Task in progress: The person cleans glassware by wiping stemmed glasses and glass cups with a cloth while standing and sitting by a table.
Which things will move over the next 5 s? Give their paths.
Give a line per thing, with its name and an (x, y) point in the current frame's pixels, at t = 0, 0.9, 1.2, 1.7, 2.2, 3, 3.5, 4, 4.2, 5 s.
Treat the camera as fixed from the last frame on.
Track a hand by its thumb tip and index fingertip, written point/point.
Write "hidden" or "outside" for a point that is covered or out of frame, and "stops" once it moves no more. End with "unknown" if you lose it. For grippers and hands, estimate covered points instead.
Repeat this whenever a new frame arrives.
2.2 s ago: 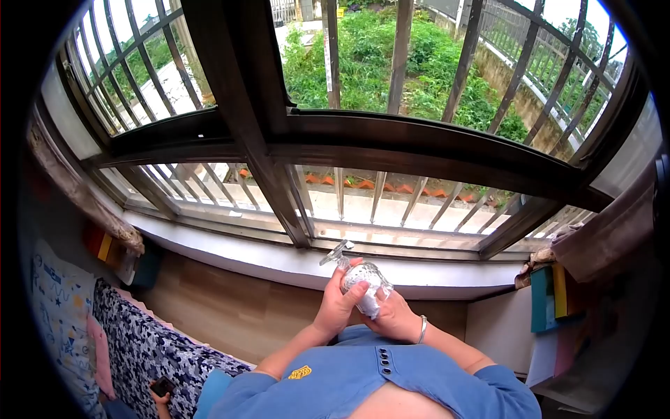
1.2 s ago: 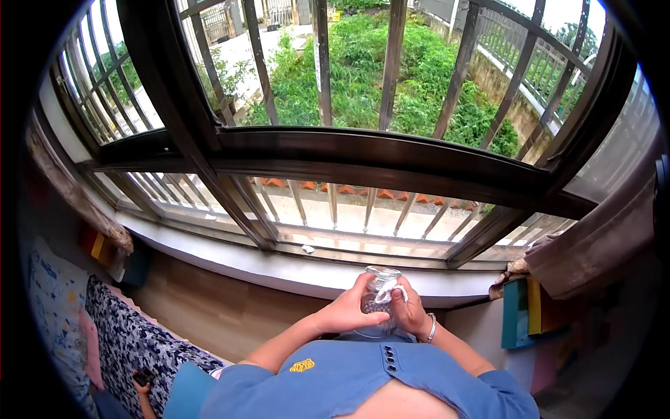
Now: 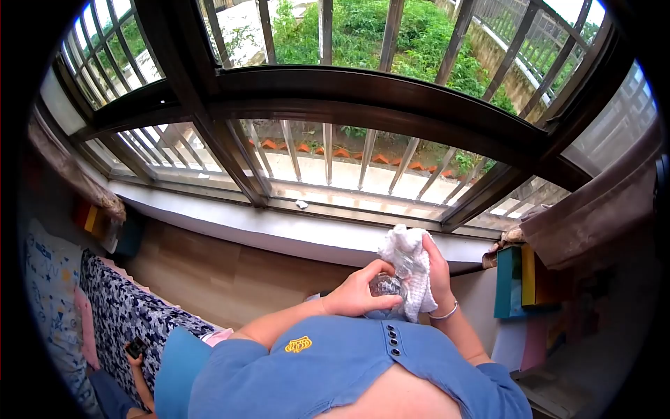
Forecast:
clear patterned stemmed glass: (386, 287) (354, 242) (379, 260) (378, 265) (381, 264) (375, 261) (372, 259) (376, 265) (374, 264) (382, 265)
white cloth: (410, 267) (390, 268) (384, 278) (388, 281) (394, 278) (381, 272) (379, 273) (384, 281) (383, 281) (394, 285)
left hand: (396, 302)/(393, 275) (341, 235)/(347, 230) (376, 260)/(380, 244) (376, 285)/(394, 238) (382, 292)/(398, 236) (385, 277)/(384, 241) (380, 274)/(380, 240) (381, 277)/(385, 247) (379, 276)/(383, 244) (377, 291)/(396, 238)
right hand: (425, 236)/(398, 238) (383, 288)/(393, 266) (373, 298)/(370, 270) (389, 301)/(376, 274) (394, 292)/(383, 267) (379, 290)/(370, 270) (370, 290)/(369, 267) (372, 293)/(372, 272) (374, 293)/(370, 275) (394, 293)/(381, 270)

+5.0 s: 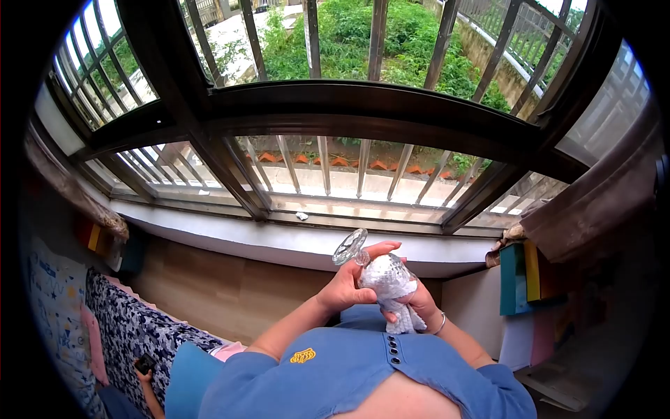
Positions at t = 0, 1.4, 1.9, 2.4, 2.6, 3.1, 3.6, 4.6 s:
clear patterned stemmed glass: (379, 271) (372, 258) (366, 254) (374, 260) (375, 260) (373, 262) (369, 261) (366, 262)
white cloth: (394, 290) (384, 278) (379, 274) (391, 271) (392, 272) (388, 276) (382, 275) (378, 277)
left hand: (375, 298)/(392, 245) (363, 276)/(377, 238) (364, 267)/(363, 233) (380, 281)/(378, 236) (383, 279)/(374, 237) (376, 274)/(372, 238) (372, 269)/(370, 238) (369, 264)/(368, 240)
right hand: (394, 298)/(380, 277) (392, 281)/(372, 262) (366, 305)/(361, 270) (397, 266)/(382, 253) (395, 268)/(384, 252) (389, 276)/(380, 256) (372, 287)/(369, 261) (364, 287)/(362, 267)

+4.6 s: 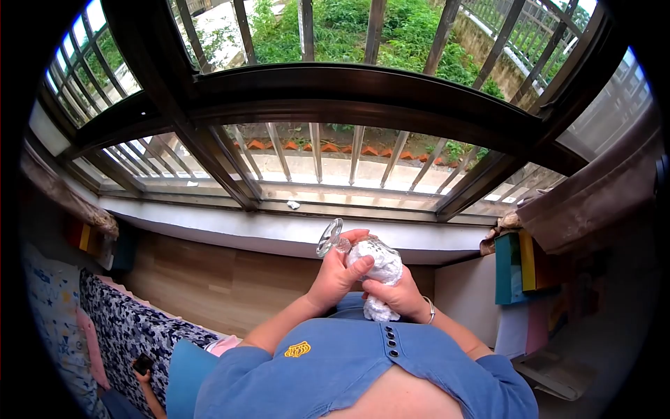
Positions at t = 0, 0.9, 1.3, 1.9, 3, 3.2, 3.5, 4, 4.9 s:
clear patterned stemmed glass: (366, 257) (371, 254) (374, 257) (381, 250) (377, 256) (377, 257) (376, 259) (367, 261) (364, 273)
white cloth: (379, 272) (382, 269) (386, 272) (392, 269) (387, 274) (386, 275) (385, 276) (389, 304) (402, 262)
left hand: (371, 260)/(367, 233) (377, 260)/(372, 231) (377, 287)/(383, 231) (389, 276)/(387, 225) (384, 268)/(376, 234) (382, 266)/(374, 235) (380, 267)/(372, 237) (374, 280)/(360, 239) (373, 276)/(354, 243)
right hand: (365, 283)/(362, 262) (367, 283)/(365, 262) (395, 281)/(372, 264) (402, 269)/(379, 257) (377, 281)/(373, 264) (371, 285)/(369, 265) (374, 284)/(373, 266) (379, 292)/(366, 279) (416, 254)/(416, 247)

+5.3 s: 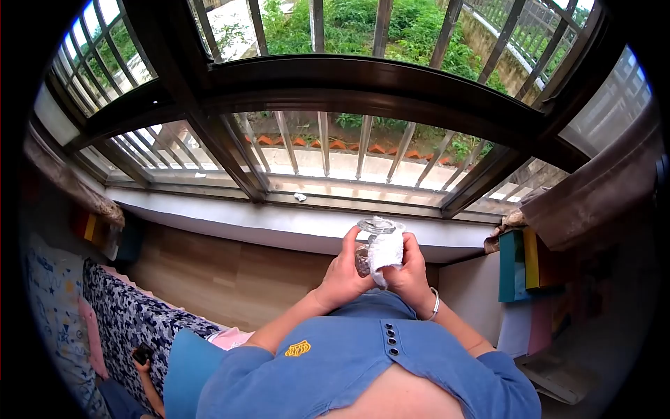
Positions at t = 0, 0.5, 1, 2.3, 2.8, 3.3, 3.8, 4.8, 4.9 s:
clear patterned stemmed glass: (372, 252) (378, 249) (384, 267) (378, 295) (374, 288) (371, 287) (374, 284) (382, 273) (383, 274)
white cloth: (386, 252) (405, 239) (411, 252) (390, 269) (404, 249) (376, 258) (378, 256) (415, 238) (415, 237)
left hand: (383, 273)/(357, 229) (387, 274)/(369, 219) (370, 277)/(384, 275) (386, 313)/(380, 276) (380, 311)/(379, 264) (380, 302)/(371, 270) (382, 303)/(371, 266) (388, 296)/(385, 250) (389, 299)/(389, 251)
right hand: (375, 261)/(383, 249) (393, 240)/(386, 226) (418, 264)/(379, 237) (397, 281)/(388, 263) (410, 233)/(396, 238) (381, 272)/(377, 254) (388, 264)/(375, 248) (412, 236)/(400, 232) (414, 231)/(401, 226)

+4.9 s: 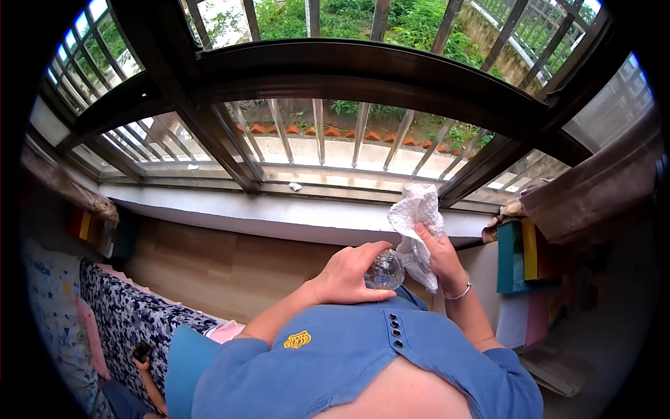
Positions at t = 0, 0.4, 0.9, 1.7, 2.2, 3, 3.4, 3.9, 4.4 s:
clear patterned stemmed glass: (384, 269) (382, 259) (378, 266) (375, 259) (377, 269) (379, 265) (381, 276) stops
white cloth: (417, 230) (429, 216) (406, 235) (391, 220) (401, 225) (411, 222) (405, 230) (411, 231) (413, 228)
left hand: (391, 295)/(390, 245) (390, 283)/(384, 241) (387, 276)/(380, 252) (381, 283)/(367, 238) (385, 290)/(376, 248) (384, 285)/(380, 246) (384, 298)/(384, 251) stops
right hand: (416, 224)/(402, 218) (432, 216)/(422, 206) (406, 246)/(401, 227) (384, 238)/(382, 216) (394, 229)/(381, 219) (416, 202)/(401, 212) (396, 247)/(385, 225) (412, 207)/(396, 207) (409, 224)/(403, 210)

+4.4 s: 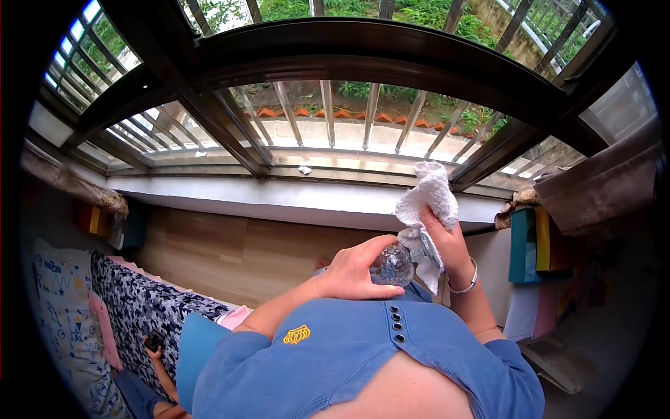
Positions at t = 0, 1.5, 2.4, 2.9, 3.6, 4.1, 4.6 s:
clear patterned stemmed glass: (392, 266) (396, 267) (454, 262) (476, 279) (481, 367) outside outside
white cloth: (426, 216) (427, 215) (456, 231) (514, 252) (498, 389) outside outside
left hand: (399, 292)/(394, 239) (402, 292)/(399, 242) (464, 278)/(461, 249) (469, 301)/(486, 261) (483, 370)/(489, 360) outside outside
right hand: (422, 212)/(416, 196) (419, 226)/(411, 202) (470, 239)/(477, 219) (513, 254)/(509, 242) (492, 386)/(511, 385) outside outside

